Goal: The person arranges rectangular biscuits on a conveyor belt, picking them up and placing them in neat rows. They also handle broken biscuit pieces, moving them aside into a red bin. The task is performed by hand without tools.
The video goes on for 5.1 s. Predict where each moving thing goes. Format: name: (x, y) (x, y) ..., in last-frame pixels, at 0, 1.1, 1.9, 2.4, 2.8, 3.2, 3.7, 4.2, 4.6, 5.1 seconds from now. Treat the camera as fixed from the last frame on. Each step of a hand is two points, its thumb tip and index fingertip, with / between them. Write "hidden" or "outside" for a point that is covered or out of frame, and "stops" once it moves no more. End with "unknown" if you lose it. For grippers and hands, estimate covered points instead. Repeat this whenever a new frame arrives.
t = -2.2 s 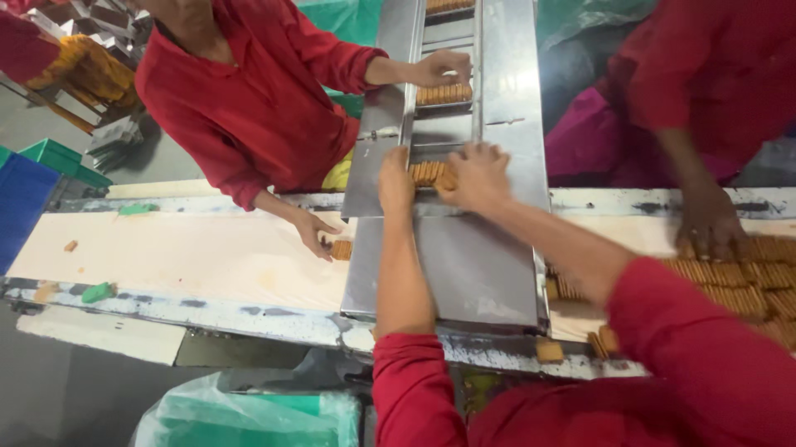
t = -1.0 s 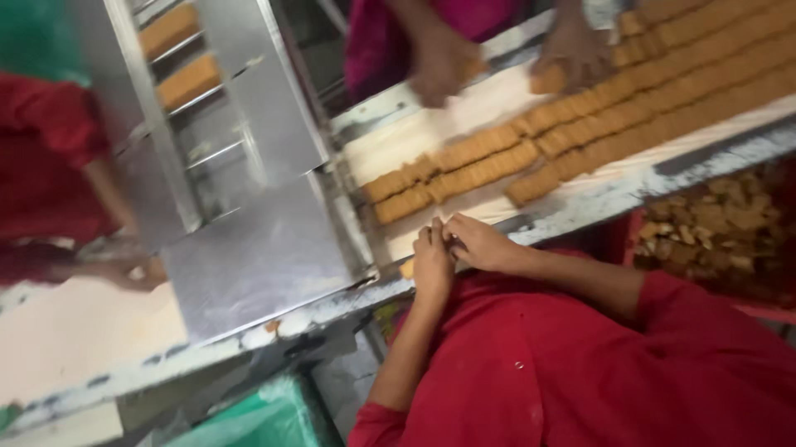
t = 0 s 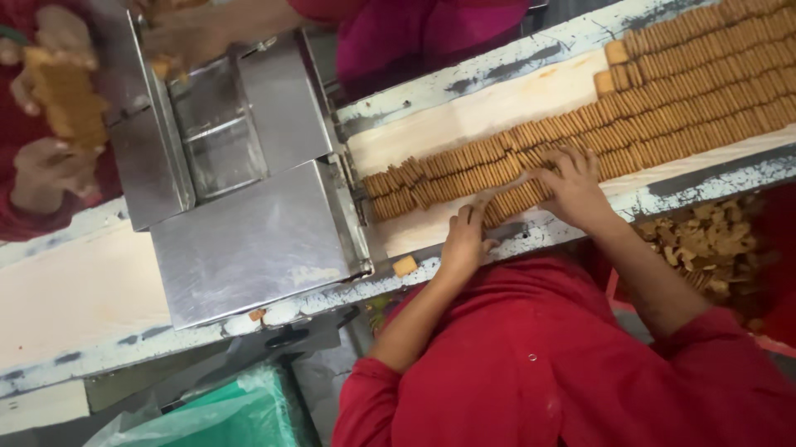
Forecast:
stack of rectangular biscuits: (512, 201) (156, 197) (130, 49) (130, 49) hidden hidden hidden hidden hidden hidden
stack of rectangular biscuits: hidden hidden (447, 189) (449, 206) (423, 211) (229, 151) (197, 101) (197, 101) (197, 101) hidden
stack of rectangular biscuits: hidden hidden hidden hidden hidden hidden hidden (523, 186) (528, 182) (501, 209)
stack of rectangular biscuits: hidden hidden hidden hidden hidden hidden hidden (592, 168) (591, 165) (553, 192)
left hand: (495, 242)/(484, 197) (221, 164)/(189, 134) (406, 200)/(393, 185) (431, 232)/(410, 203) (421, 231)/(410, 202) (244, 171)/(217, 137) (175, 175)/(140, 161) (497, 219)/(483, 185) (513, 220)/(500, 182) (485, 234)/(475, 206)
right hand: (538, 204)/(529, 172) (242, 151)/(227, 139) (500, 213)/(498, 187) (476, 203)/(466, 175) (435, 221)/(422, 195) (252, 159)/(221, 119) (426, 129)/(418, 110) (611, 177)/(613, 145) (605, 179)/(610, 147) (572, 184)/(570, 181)

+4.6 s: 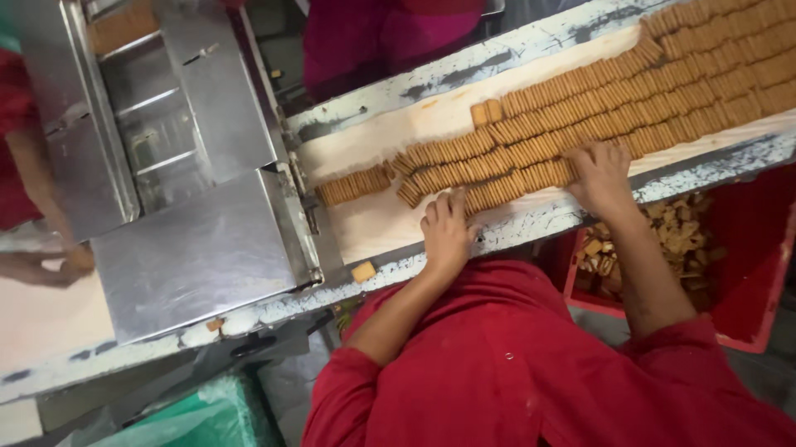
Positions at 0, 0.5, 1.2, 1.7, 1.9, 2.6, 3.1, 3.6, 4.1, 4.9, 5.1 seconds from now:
stack of rectangular biscuits: (488, 194) (463, 220) (401, 245) (329, 218) (132, 186) (123, 140) (123, 140) hidden hidden hidden hidden
stack of rectangular biscuits: (547, 175) (513, 202) (481, 216) (466, 211) (445, 194) (139, 178) (129, 83) (129, 83) hidden hidden hidden
stack of rectangular biscuits: hidden hidden hidden hidden hidden hidden hidden (406, 194) (400, 195) (382, 222) (382, 221)
stack of rectangular biscuits: hidden hidden hidden hidden hidden hidden hidden (469, 179) (463, 175) (432, 194) (433, 193)
left hand: (476, 230)/(461, 194) (449, 244)/(439, 217) (438, 238)/(407, 217) (355, 231)/(327, 208) (193, 167)/(147, 150) (59, 164)/(76, 160) (149, 168)/(110, 146) (405, 213)/(381, 189) (405, 219)/(380, 190) (401, 221)/(366, 211) (395, 225)/(363, 215)
right hand: (562, 188)/(565, 158) (532, 194)/(530, 191) (461, 233)/(470, 205) (460, 235)/(464, 194) (445, 218)/(445, 177) (137, 193)/(135, 157) (393, 164)/(400, 131) (499, 184)/(493, 160) (491, 184)/(482, 157) (409, 216)/(415, 184) (410, 218)/(416, 188)

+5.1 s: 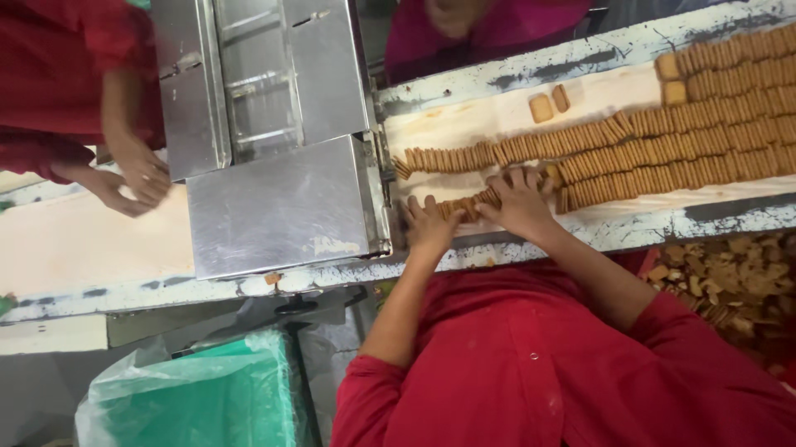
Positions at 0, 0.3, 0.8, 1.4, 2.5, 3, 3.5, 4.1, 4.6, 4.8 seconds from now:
stack of rectangular biscuits: (450, 209) (446, 211) (439, 211) (451, 218) (452, 217) (451, 217) (303, 117) (258, 84) (196, 19) (196, 19)
stack of rectangular biscuits: (507, 190) (501, 193) (493, 206) (502, 202) (583, 189) (581, 187) (553, 173) (322, 97) (238, 85) (206, 58)
left hand: (463, 215)/(431, 199) (462, 213)/(426, 198) (455, 207)/(416, 193) (480, 223)/(446, 185) (483, 212)/(461, 195) (475, 215)/(451, 182) (354, 117)/(326, 100) (225, 81)/(214, 68) (207, 84)/(189, 64) (277, 100)/(261, 69)
right hand: (480, 211)/(490, 182) (472, 214)/(488, 178) (481, 237)/(475, 205) (498, 231)/(489, 191) (577, 208)/(579, 170) (575, 203)/(579, 165) (554, 191)/(558, 149) (326, 125)/(320, 81) (305, 82)/(311, 45) (476, 143)/(484, 109)

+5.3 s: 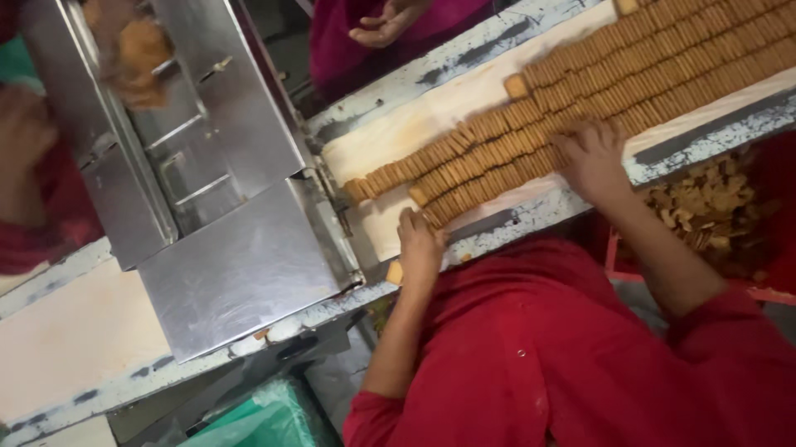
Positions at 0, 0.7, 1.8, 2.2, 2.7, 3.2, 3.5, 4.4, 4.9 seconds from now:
stack of rectangular biscuits: (458, 201) (450, 210) (420, 227) (188, 183) (150, 156) (64, 126) hidden hidden hidden
stack of rectangular biscuits: (529, 168) (519, 184) (482, 205) (439, 205) (112, 197) (60, 155) (60, 155) hidden hidden
stack of rectangular biscuits: hidden hidden hidden hidden hidden hidden (377, 179) (417, 201) (403, 199)
stack of rectangular biscuits: hidden hidden hidden hidden hidden hidden (453, 138) (462, 175) (449, 173)
left hand: (440, 234)/(421, 211) (432, 244)/(419, 212) (453, 228)/(420, 207) (249, 174)/(211, 169) (100, 171)/(106, 161) (72, 185)/(39, 180) (419, 210)/(350, 188) (428, 207)/(398, 186) (418, 196)/(385, 186)
right hand: (557, 170)/(554, 140) (551, 170)/(535, 159) (474, 219)/(482, 187) (462, 209)/(461, 172) (194, 186)/(179, 143) (307, 141)/(298, 103) (476, 143)/(469, 107) (479, 174)/(469, 151) (425, 207)/(428, 163)

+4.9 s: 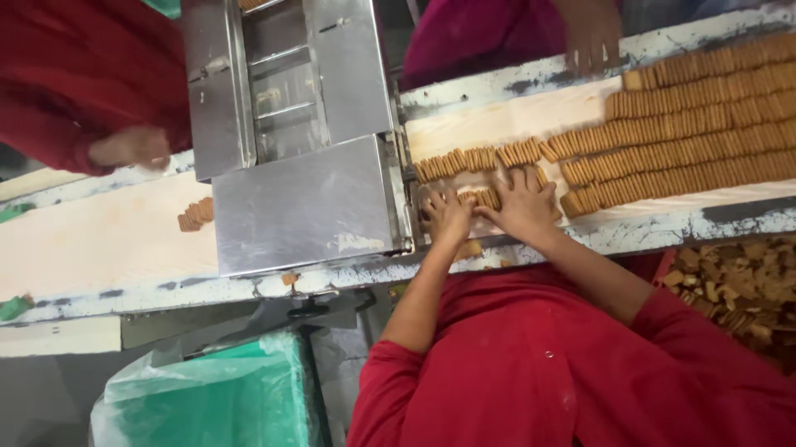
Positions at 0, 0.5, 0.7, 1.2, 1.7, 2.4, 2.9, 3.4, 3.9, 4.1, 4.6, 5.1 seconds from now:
stack of rectangular biscuits: (460, 200) (449, 213) (451, 216) (181, 125) (184, 118) (236, 111) (254, 128) (223, 108) (289, 6) (289, 6) (289, 6) hidden
stack of rectangular biscuits: (512, 189) (502, 198) (497, 192) (303, 91) (259, 71) (259, 71) hidden hidden hidden hidden hidden hidden
small bunch of biscuits: hidden hidden hidden hidden hidden (485, 202) (300, 103) (292, 61) (292, 61) (292, 61) hidden hidden
stack of rectangular biscuits: hidden hidden hidden hidden hidden hidden hidden hidden (522, 221) (527, 220) (525, 218) (493, 243)
stack of rectangular biscuits: hidden hidden hidden hidden hidden hidden hidden hidden (598, 207) (601, 210) (592, 209) (546, 236)
left hand: (474, 201)/(445, 183) (481, 212)/(458, 193) (486, 226)/(463, 204) (216, 103)/(181, 106) (230, 102)/(195, 104) (277, 112)/(249, 99) (302, 125)/(275, 109) (251, 107)/(203, 77) (502, 248)/(474, 210) (497, 245)/(490, 212) (510, 241)/(503, 207) (488, 258)/(479, 223)
right hand: (480, 213)/(495, 173) (488, 223)/(495, 184) (491, 218)/(492, 185) (299, 111)/(302, 75) (303, 115)/(296, 79) (474, 212)/(469, 203) (296, 122)/(286, 104) (328, 121)/(309, 88) (623, 221)/(631, 183) (624, 228)/(629, 199) (615, 225)/(620, 192) (553, 243)/(563, 211)

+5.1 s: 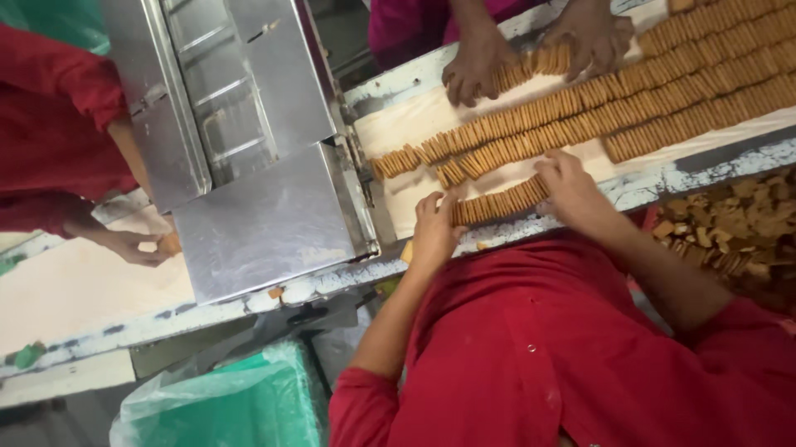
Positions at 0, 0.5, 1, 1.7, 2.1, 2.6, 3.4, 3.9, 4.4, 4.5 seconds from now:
stack of rectangular biscuits: (473, 211) (440, 213) (334, 164) (177, 115) (167, 70) hidden hidden hidden hidden hidden
stack of rectangular biscuits: (525, 195) (514, 186) (510, 168) (185, 115) (200, 120) hidden hidden hidden hidden hidden
stack of rectangular biscuits: hidden hidden hidden hidden hidden (445, 157) (441, 188) (417, 191) (440, 183) (387, 158)
stack of rectangular biscuits: hidden hidden hidden hidden hidden (514, 134) (491, 168) (481, 168) (482, 136) (489, 113)
left hand: (470, 227)/(456, 193) (477, 212)/(447, 190) (347, 167)/(321, 136) (135, 118)/(142, 111) (126, 117)/(121, 111) (465, 190)/(425, 151) (452, 198)/(426, 176) (452, 182)/(415, 163) (459, 193)/(435, 166) (408, 163)/(385, 144)
right hand: (533, 201)/(538, 166) (494, 212)/(503, 178) (500, 193)/(505, 152) (197, 145)/(188, 96) (289, 91)/(283, 55) (543, 138)/(540, 110) (496, 180)/(492, 145) (461, 183)/(473, 147) (473, 167)/(481, 125) (483, 145)/(491, 103)

